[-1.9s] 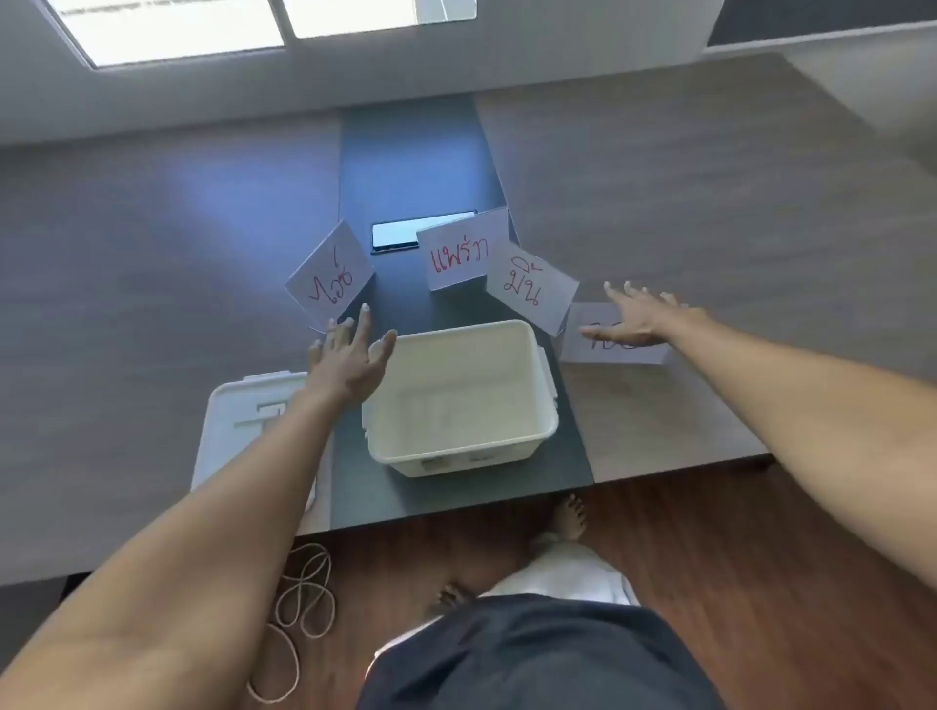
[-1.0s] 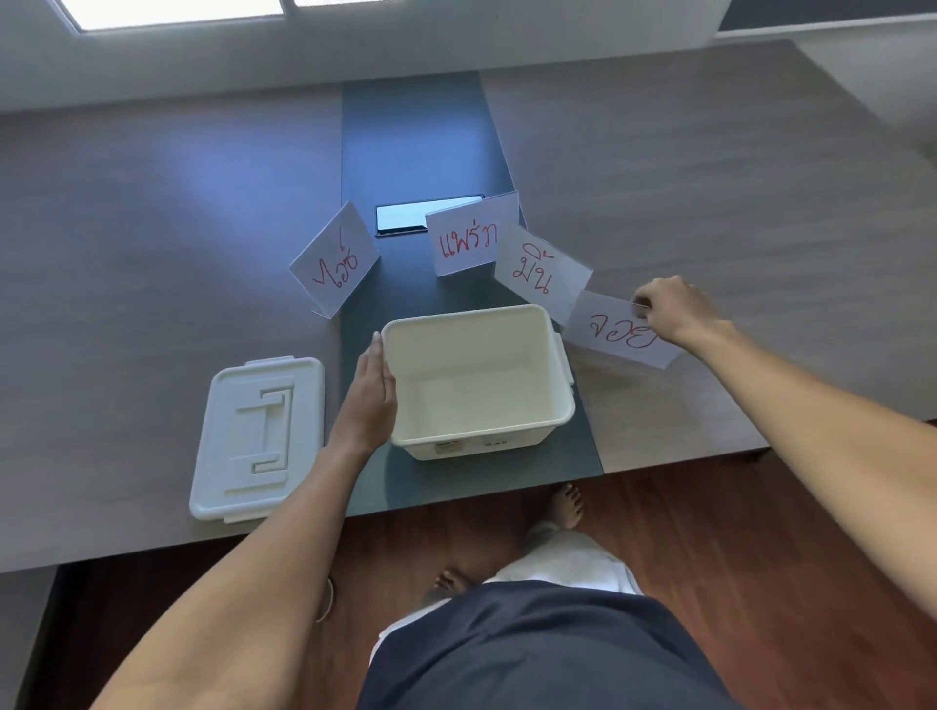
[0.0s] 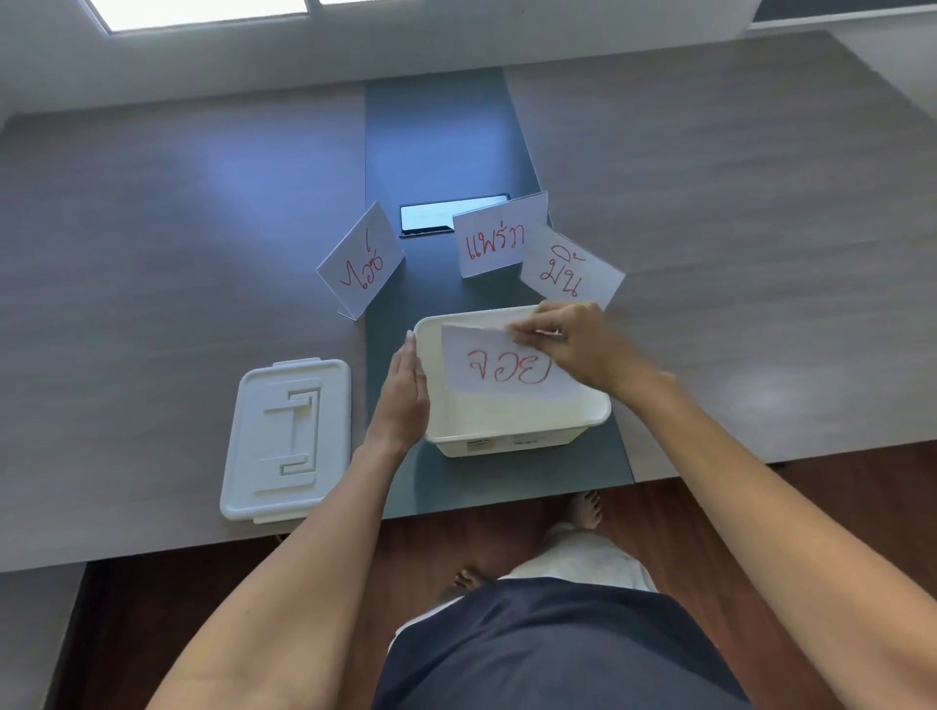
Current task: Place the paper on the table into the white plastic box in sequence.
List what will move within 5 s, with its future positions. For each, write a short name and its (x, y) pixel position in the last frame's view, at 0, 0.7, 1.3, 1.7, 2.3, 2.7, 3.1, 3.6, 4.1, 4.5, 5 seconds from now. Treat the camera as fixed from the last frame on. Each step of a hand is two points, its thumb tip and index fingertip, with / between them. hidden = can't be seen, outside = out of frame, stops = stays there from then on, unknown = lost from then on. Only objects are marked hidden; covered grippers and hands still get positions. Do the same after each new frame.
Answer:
white paper card reading จอย: (507, 363) (510, 427) stops
white paper card reading มิ้น: (570, 271) (570, 271) (565, 271) (558, 259) (517, 347) (502, 421) (510, 419) stops
white paper card reading แพรวา: (499, 236) (499, 236) (499, 236) (499, 236) (499, 236) (499, 236) (499, 236) (499, 236) (503, 242) (505, 223) (511, 331)
right hand: (519, 337)/(510, 323) (524, 305)/(520, 306) (599, 274)/(593, 267) (607, 251)/(595, 244) (571, 330)/(551, 317) (544, 409)/(529, 408) (543, 271)/(537, 283) (523, 221)/(521, 182) (545, 209)/(532, 216) (542, 192)/(538, 193) (555, 301)/(544, 294)

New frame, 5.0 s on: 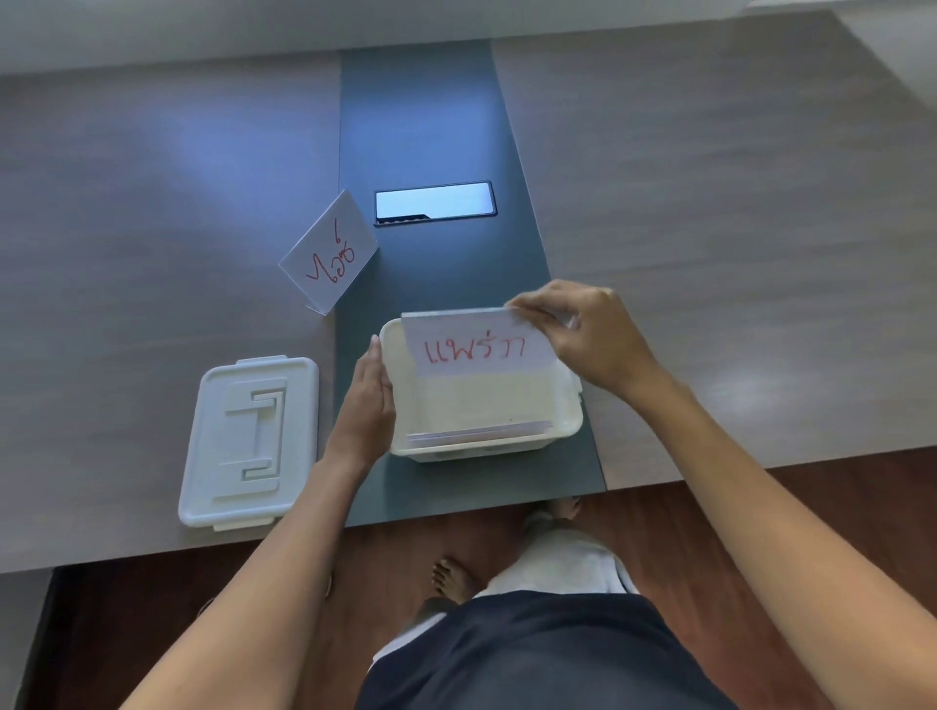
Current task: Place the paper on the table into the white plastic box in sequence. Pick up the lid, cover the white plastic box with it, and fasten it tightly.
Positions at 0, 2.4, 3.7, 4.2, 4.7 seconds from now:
white paper card reading แพรวา: (477, 343) (476, 422) stops
white paper card reading ไอซ์: (329, 253) (380, 234) (471, 418) (483, 415) (483, 415)
left hand: (387, 366)/(377, 335) (381, 378)/(369, 340) (381, 368)/(373, 339) (351, 386)/(328, 359) (200, 476)/(170, 473)
right hand: (523, 313)/(513, 304) (391, 199)/(390, 201) (509, 403)/(496, 400) (438, 299)/(437, 275) (283, 349)/(287, 331)

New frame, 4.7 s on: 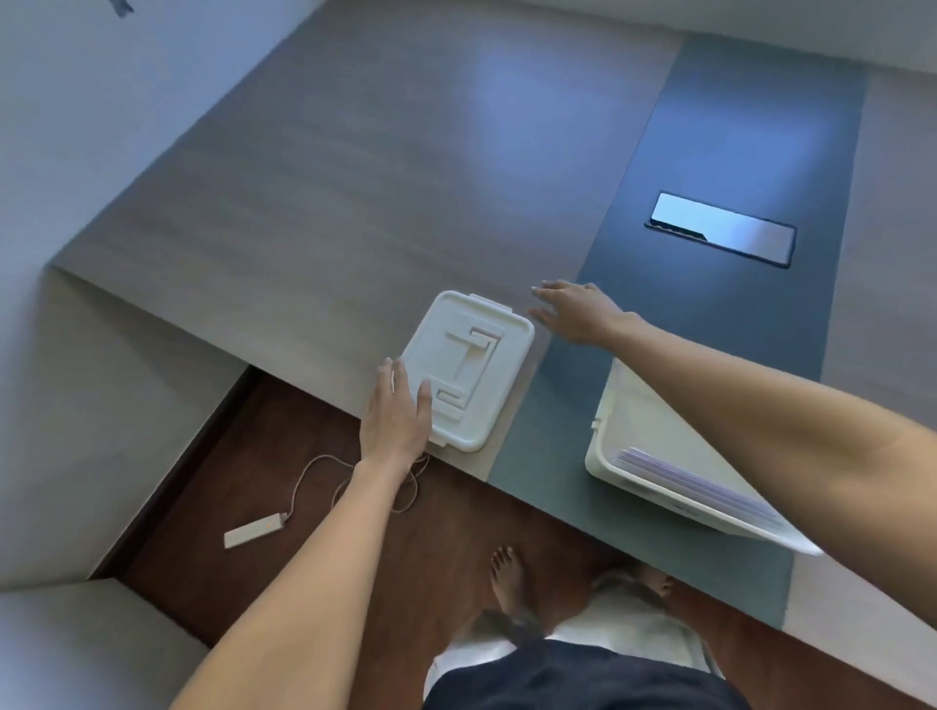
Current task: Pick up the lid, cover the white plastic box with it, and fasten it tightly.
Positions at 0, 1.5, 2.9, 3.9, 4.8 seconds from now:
white plastic lid with handle: (461, 369) (613, 288) (724, 437) (717, 426) (738, 337)
white plastic box: (688, 461) (688, 461) (688, 461) (690, 453) (712, 369)
left hand: (425, 381)/(399, 364) (508, 288)/(500, 290) (611, 377)/(608, 387) (628, 372)/(613, 364) (625, 276)/(624, 289)
right hand: (531, 308)/(535, 292) (726, 247)/(738, 283) (854, 455)/(826, 470) (823, 448)/(842, 438) (892, 364)/(874, 359)

